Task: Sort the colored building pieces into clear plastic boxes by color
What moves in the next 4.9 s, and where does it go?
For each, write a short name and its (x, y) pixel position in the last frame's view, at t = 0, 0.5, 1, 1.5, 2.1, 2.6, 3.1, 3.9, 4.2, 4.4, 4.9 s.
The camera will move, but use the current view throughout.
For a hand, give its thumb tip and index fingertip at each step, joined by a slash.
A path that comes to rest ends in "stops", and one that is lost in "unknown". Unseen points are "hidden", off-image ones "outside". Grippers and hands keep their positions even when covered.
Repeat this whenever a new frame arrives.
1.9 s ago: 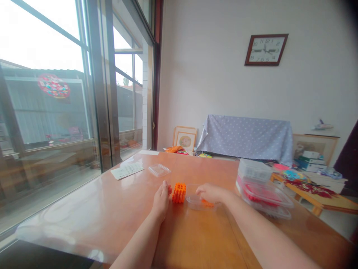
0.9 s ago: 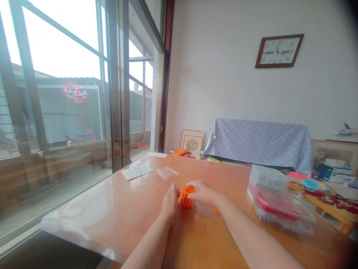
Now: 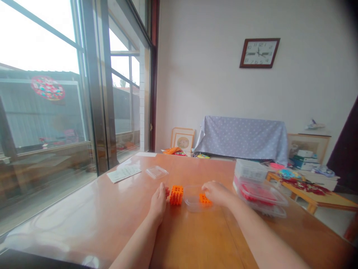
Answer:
orange waffle building piece: (177, 190) (177, 190) (177, 190) (176, 190) (197, 188) (204, 198) (205, 199) stops
left hand: (163, 185)/(169, 190) (163, 185)/(169, 189) (163, 185)/(169, 190) (163, 185)/(171, 191) (164, 186)/(170, 191) (163, 185)/(171, 191) (164, 184)/(171, 190) (165, 185)/(171, 190) (165, 185)/(171, 190) (166, 184)/(171, 190) (172, 187)/(170, 186)
right hand: (209, 194)/(204, 193) (211, 190)/(208, 190) (210, 192)/(213, 186) (181, 195)/(179, 183) (197, 194)/(194, 186) (208, 193)/(203, 191) (191, 195)/(198, 201) (220, 183)/(219, 192) (213, 190)/(210, 190) (214, 190)/(211, 192) (216, 184)/(213, 191)

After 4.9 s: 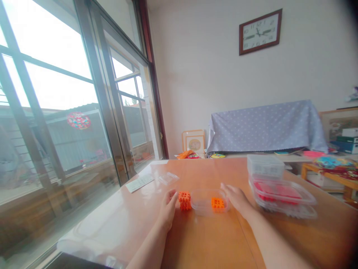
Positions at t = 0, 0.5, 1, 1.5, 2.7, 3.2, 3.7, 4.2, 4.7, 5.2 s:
red-orange waffle building piece: (185, 197) (185, 195) (184, 194) (184, 192) (202, 205) (202, 205) (202, 205) hidden hidden hidden
orange waffle building piece: hidden hidden hidden hidden hidden (185, 195) (191, 189) (202, 205) (204, 205) (204, 202)
left hand: (177, 193)/(177, 191) (183, 200)/(186, 186) (183, 201)/(187, 187) (185, 198)/(187, 186) (199, 197)/(204, 199) (183, 200)/(186, 189) (191, 195)/(192, 187) (200, 201)/(202, 195) (203, 199)/(204, 204) (203, 197)/(204, 202)
right hand: (223, 185)/(222, 193) (229, 182)/(225, 189) (228, 183)/(225, 190) (229, 183)/(225, 189) (231, 181)/(226, 186) stops

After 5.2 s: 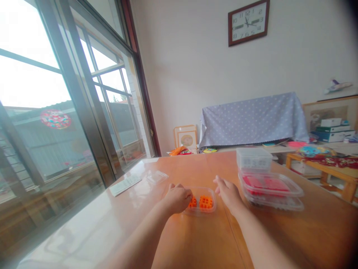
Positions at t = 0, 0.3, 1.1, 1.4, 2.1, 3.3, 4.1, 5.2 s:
red-orange waffle building piece: hidden hidden (172, 198) (172, 197) (183, 192) (188, 203) stops
left hand: (191, 197)/(192, 202) (188, 192)/(192, 195) (169, 187)/(173, 185) (167, 203)/(171, 189) (181, 199)/(182, 189) (188, 201)/(189, 197) (189, 195)/(189, 184) (195, 196)/(192, 188)
right hand: (218, 177)/(214, 183) (218, 177)/(215, 185) (209, 189)/(211, 184) (211, 187)/(211, 185) (213, 187)/(212, 187) stops

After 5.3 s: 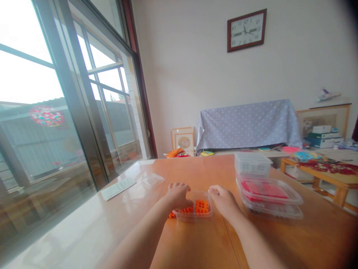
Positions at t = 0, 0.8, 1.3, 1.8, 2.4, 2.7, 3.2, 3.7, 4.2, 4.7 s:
red-orange waffle building piece: hidden hidden hidden (167, 205) (177, 191) (196, 197) (202, 204) stops
left hand: (193, 205)/(191, 193) (194, 209)/(190, 194) (176, 194)/(177, 187) (163, 214)/(168, 197) (175, 198)/(176, 188) (195, 204)/(196, 195) (194, 205)/(198, 201) unknown

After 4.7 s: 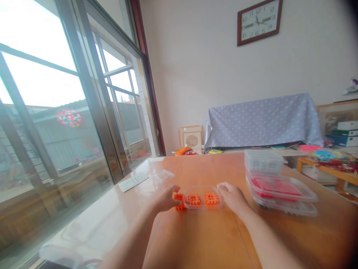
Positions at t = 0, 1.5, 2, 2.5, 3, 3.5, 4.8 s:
orange waffle building piece: (178, 197) (196, 197) stops
red-orange waffle building piece: hidden hidden (180, 202) (176, 189) (206, 192) (211, 196) (211, 198)
orange waffle building piece: hidden hidden hidden (180, 200) hidden hidden (178, 188)
left hand: (178, 203)/(179, 190) (191, 197)/(196, 198) (177, 198)/(180, 188) (175, 196)/(177, 186) (207, 201)/(206, 191) (211, 201)/(208, 192) (179, 192)/(178, 186)

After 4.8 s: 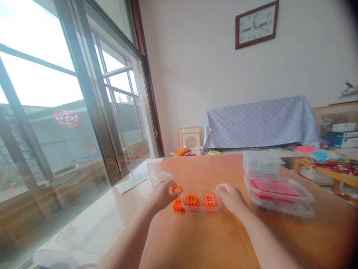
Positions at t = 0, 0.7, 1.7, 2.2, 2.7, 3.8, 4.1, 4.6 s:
orange waffle building piece: (177, 190) (194, 198) (193, 200) (193, 200) hidden hidden hidden hidden
orange waffle building piece: (178, 203) hidden (174, 199) (190, 194) (194, 198) stops
red-orange waffle building piece: hidden hidden (178, 206) hidden hidden (175, 203) (175, 202) (183, 188)
left hand: (177, 194)/(177, 188) (189, 198)/(192, 199) (170, 205)/(173, 194) (189, 201)/(190, 194) (189, 201)/(194, 202) (173, 210)/(175, 196) (175, 210)/(176, 199) (182, 192)/(181, 187)

